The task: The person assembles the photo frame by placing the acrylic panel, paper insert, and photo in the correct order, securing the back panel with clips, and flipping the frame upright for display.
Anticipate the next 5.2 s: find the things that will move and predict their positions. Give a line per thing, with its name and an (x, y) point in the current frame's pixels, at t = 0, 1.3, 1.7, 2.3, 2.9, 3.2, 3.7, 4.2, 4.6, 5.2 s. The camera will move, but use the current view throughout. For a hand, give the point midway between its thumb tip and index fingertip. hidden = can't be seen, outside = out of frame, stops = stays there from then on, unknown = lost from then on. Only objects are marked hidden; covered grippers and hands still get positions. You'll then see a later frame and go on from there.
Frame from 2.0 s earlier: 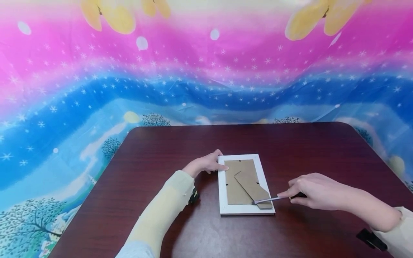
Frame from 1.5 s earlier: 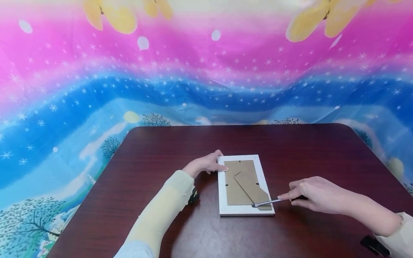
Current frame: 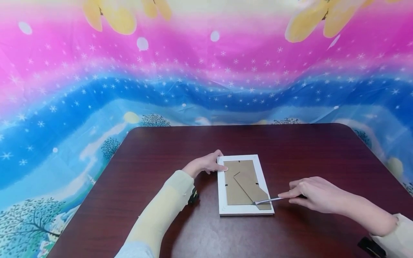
screwdriver with black and yellow handle: (290, 197) (288, 197) (288, 195) (287, 193) (291, 186) (296, 174) (311, 174) stops
right hand: (288, 201) (287, 200) (286, 199) (285, 199) (287, 188) (295, 178) (309, 174) (312, 175) stops

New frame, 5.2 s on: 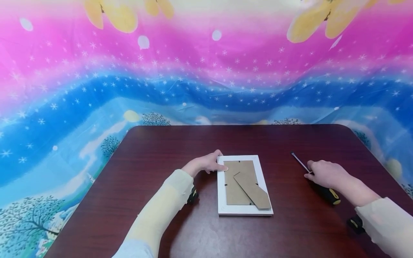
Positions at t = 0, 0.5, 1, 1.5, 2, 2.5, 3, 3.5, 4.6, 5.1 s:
white photo frame: (242, 184) (243, 184) (243, 184) (243, 184) (242, 184) (243, 180) (243, 175) (236, 163) (231, 157) (236, 154)
left hand: (227, 164) (223, 160) (213, 174) (219, 185) (222, 185) (224, 182) (229, 184) (228, 169) (235, 166) (240, 165)
right hand: (312, 177) (300, 164) (275, 175) (265, 183) (264, 183) (264, 182) (264, 179) (256, 168) (242, 126) (246, 130)

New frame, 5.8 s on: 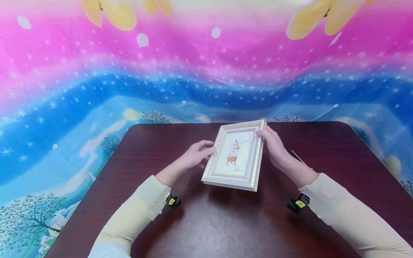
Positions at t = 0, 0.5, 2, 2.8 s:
white photo frame: (236, 155) (238, 155) (237, 171) (237, 172)
left hand: (217, 146) (220, 155) (220, 162) (220, 162)
right hand: (257, 129) (257, 133) (256, 164) (256, 165)

